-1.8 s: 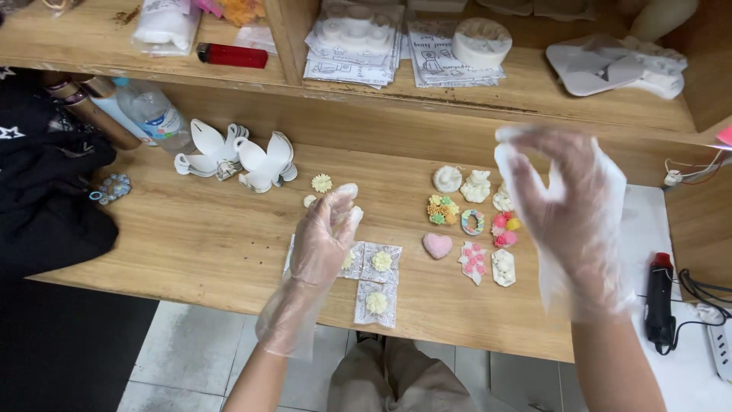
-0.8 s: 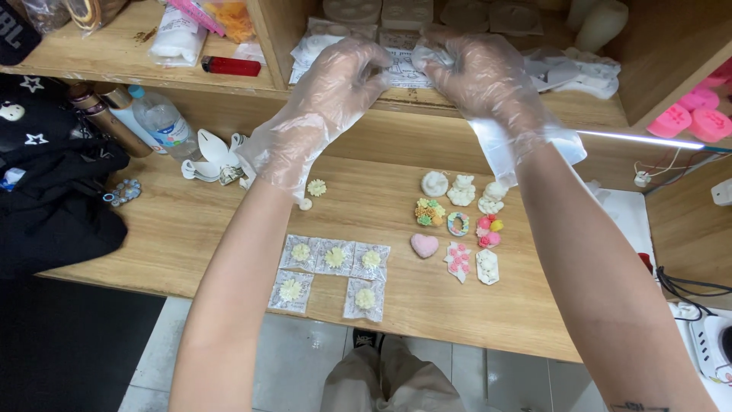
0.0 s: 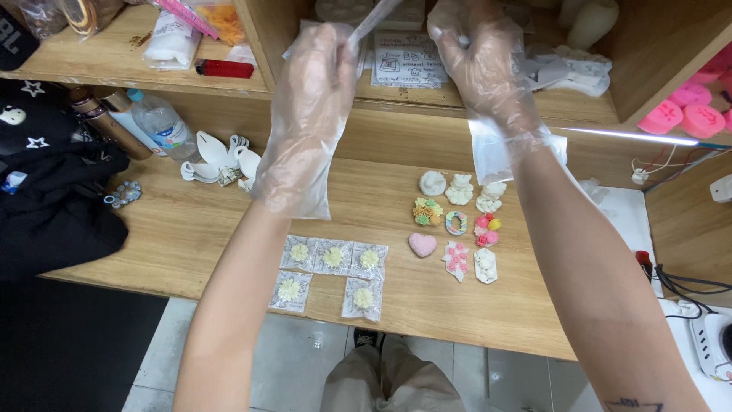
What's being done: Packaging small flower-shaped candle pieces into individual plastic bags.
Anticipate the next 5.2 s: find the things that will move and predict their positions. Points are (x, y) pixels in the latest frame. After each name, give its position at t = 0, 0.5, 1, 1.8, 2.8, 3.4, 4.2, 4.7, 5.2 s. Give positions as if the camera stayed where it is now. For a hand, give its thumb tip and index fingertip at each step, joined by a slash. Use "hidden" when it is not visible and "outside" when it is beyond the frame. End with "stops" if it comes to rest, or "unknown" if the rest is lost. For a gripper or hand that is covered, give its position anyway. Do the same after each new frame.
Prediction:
printed plastic bag: (375, 17) (382, 224) (410, 329) (384, 357) (403, 376) (389, 347) (389, 371) (389, 371) (394, 379)
round white silicone mold: (447, 21) (435, 72) (435, 72) hidden hidden hidden hidden hidden hidden
left hand: (350, 46)/(347, 50) (342, 221)/(334, 232) (369, 332)/(371, 314) (383, 370)/(385, 343) (392, 373)/(396, 354) (364, 344)/(336, 300) (385, 353)/(379, 320) (382, 347)/(378, 335) (387, 356)/(382, 340)
right hand: (435, 27)/(444, 11) (432, 82)/(435, 58) (441, 287)/(446, 268) (415, 369)/(406, 342) (421, 366)/(421, 347) (436, 336)/(429, 335) (433, 357)/(429, 333) (443, 354)/(435, 331) (415, 364)/(416, 336)

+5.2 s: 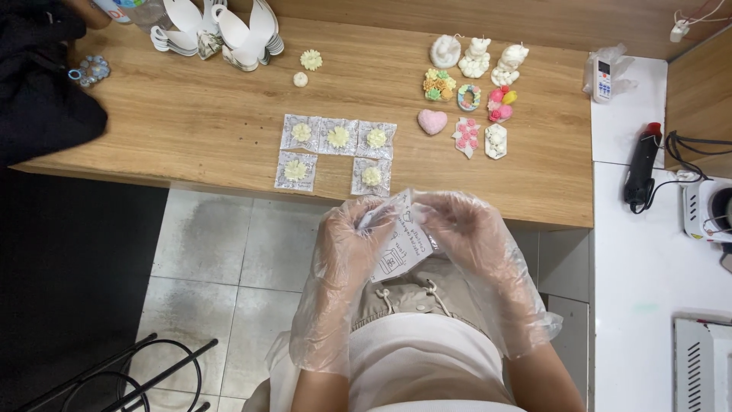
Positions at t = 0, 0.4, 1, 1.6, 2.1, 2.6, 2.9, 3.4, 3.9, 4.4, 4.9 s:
printed plastic bag: (399, 238) (401, 210) (412, 180) (386, 185) (386, 193) (393, 202) (392, 199) (417, 190) (430, 194) (466, 184) (536, 203)
left hand: (391, 219)/(385, 206) (402, 197)/(361, 162) (418, 215)/(393, 175) (382, 201)/(345, 146) (377, 203)/(356, 154) (381, 212)/(372, 164) (392, 212)/(374, 167) (367, 190)/(338, 165) (432, 231)/(394, 160) (476, 213)/(441, 163) (520, 210)/(512, 171)
right hand: (419, 223)/(420, 199) (436, 197)/(429, 199) (426, 221)/(422, 203) (412, 223)/(411, 202) (410, 207)/(414, 187) (419, 204)/(419, 191) (420, 204)/(421, 191) (448, 187)/(449, 186) (472, 195)/(464, 181) (491, 195)/(500, 171) (555, 194)/(564, 172)

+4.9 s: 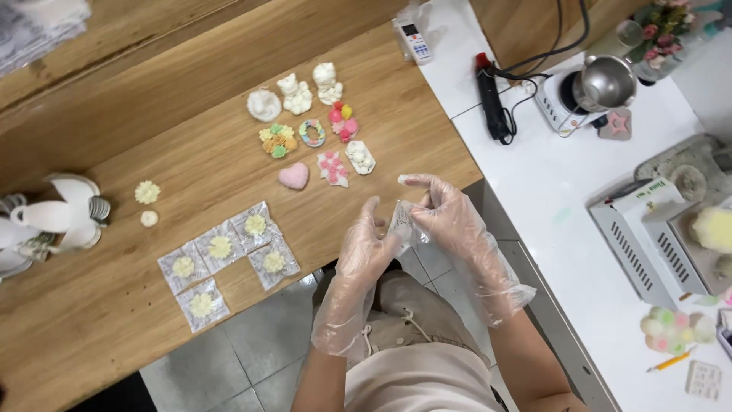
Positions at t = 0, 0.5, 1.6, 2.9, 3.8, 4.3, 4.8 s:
printed plastic bag: (404, 222) (430, 215) (422, 273) hidden (525, 217) (494, 213) (469, 209)
left hand: (397, 236)/(373, 198) (417, 230)/(395, 203) (398, 253)/(397, 263) (531, 242)/(520, 248) (503, 215)/(510, 210) (476, 211)/(482, 204) (451, 208)/(453, 206)
right hand: (410, 212)/(407, 184) (443, 206)/(457, 191) (474, 289)/(472, 259) (645, 214)/(634, 196) (570, 188)/(553, 180) (547, 173)/(517, 182) (520, 175)/(492, 184)

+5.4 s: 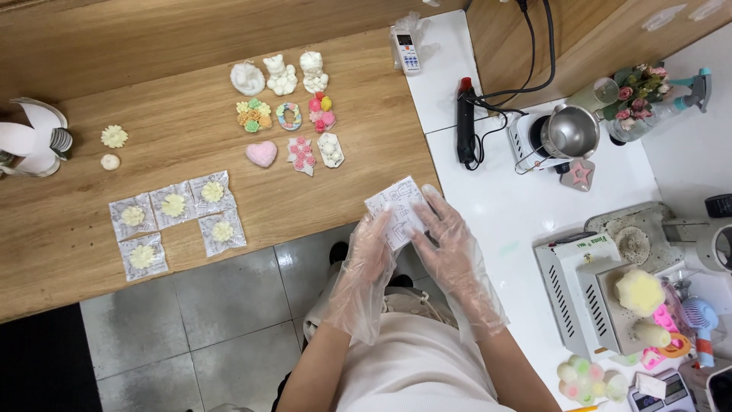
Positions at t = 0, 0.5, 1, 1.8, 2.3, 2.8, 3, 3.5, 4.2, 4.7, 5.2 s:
printed plastic bag: (399, 211) (387, 245) (370, 252) (450, 279) (464, 270) (468, 253) (451, 244) (410, 198) (400, 173) (400, 185) (448, 151)
left hand: (387, 210)/(394, 202) (380, 235)/(389, 228) (358, 246)/(366, 239) (433, 271)/(443, 267) (450, 261)/(453, 262) (460, 249)/(460, 241) (444, 240)/(445, 227) (394, 191)/(377, 173) (399, 180)/(393, 136) (393, 169)/(411, 153) (420, 170)/(444, 148)
right hand: (413, 230)/(423, 200) (394, 216)/(396, 210) (377, 226)/(380, 221) (471, 268)/(470, 259) (509, 287)/(522, 270) (491, 258)/(499, 247) (476, 246)/(479, 244) (456, 201)/(446, 201) (412, 190)/(420, 179) (430, 178)/(437, 166) (475, 144)/(481, 130)

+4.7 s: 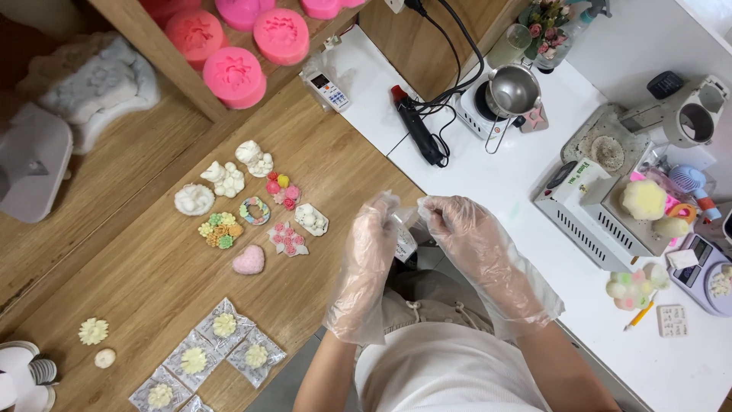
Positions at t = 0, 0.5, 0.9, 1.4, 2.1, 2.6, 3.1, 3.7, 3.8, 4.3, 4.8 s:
printed plastic bag: (404, 235) (427, 180) (439, 174) (411, 178) (398, 178) (414, 176) (403, 182) (414, 171) (415, 163) (411, 186) (420, 190)
left hand: (387, 221)/(395, 199) (411, 209)/(424, 182) (423, 180)/(419, 159) (399, 201)/(391, 166) (390, 198)/(377, 168) (411, 197)/(398, 159) (399, 202)/(386, 169) (413, 221)/(398, 189) (397, 219)/(365, 192) (424, 203)/(416, 189) (421, 207)/(417, 194)
right hand: (428, 216)/(429, 204) (445, 162)/(445, 147) (443, 162)/(438, 150) (457, 114)/(459, 114) (448, 113)/(449, 110) (423, 173)/(422, 165) (450, 210)/(413, 158) (426, 182)/(414, 173) (424, 173)/(416, 168) (434, 192)/(422, 197) (450, 157)/(421, 152)

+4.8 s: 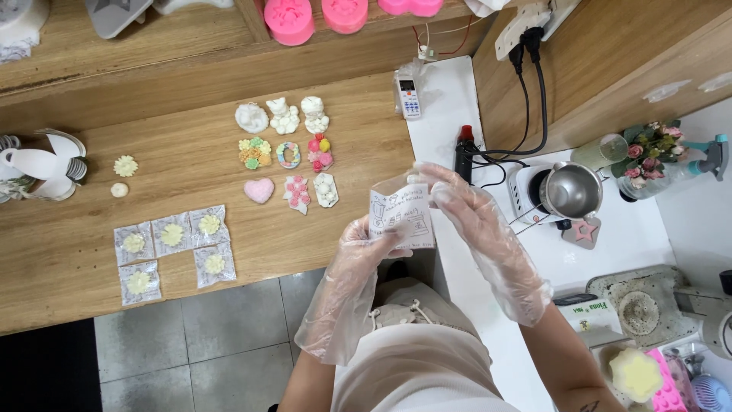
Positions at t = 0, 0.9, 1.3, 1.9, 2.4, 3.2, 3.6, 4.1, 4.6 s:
printed plastic bag: (401, 214) (403, 219) (400, 224) (400, 220) (414, 225) (415, 232) (404, 227) (401, 231) (409, 201)
left hand: (398, 231)/(404, 219) (389, 223)/(395, 206) (381, 217)/(391, 200) (387, 213)/(382, 176) (395, 216)/(396, 185) (376, 213)/(388, 212) (389, 215)/(388, 190) (387, 223)/(393, 199) (382, 192)/(383, 172)
right hand: (435, 199)/(419, 180) (427, 202)/(441, 204) (423, 204)/(433, 201) (429, 189)/(433, 162) (432, 200)/(430, 172) (443, 201)/(440, 202) (453, 183)/(446, 164) (418, 230)/(426, 222) (449, 188)/(445, 193)

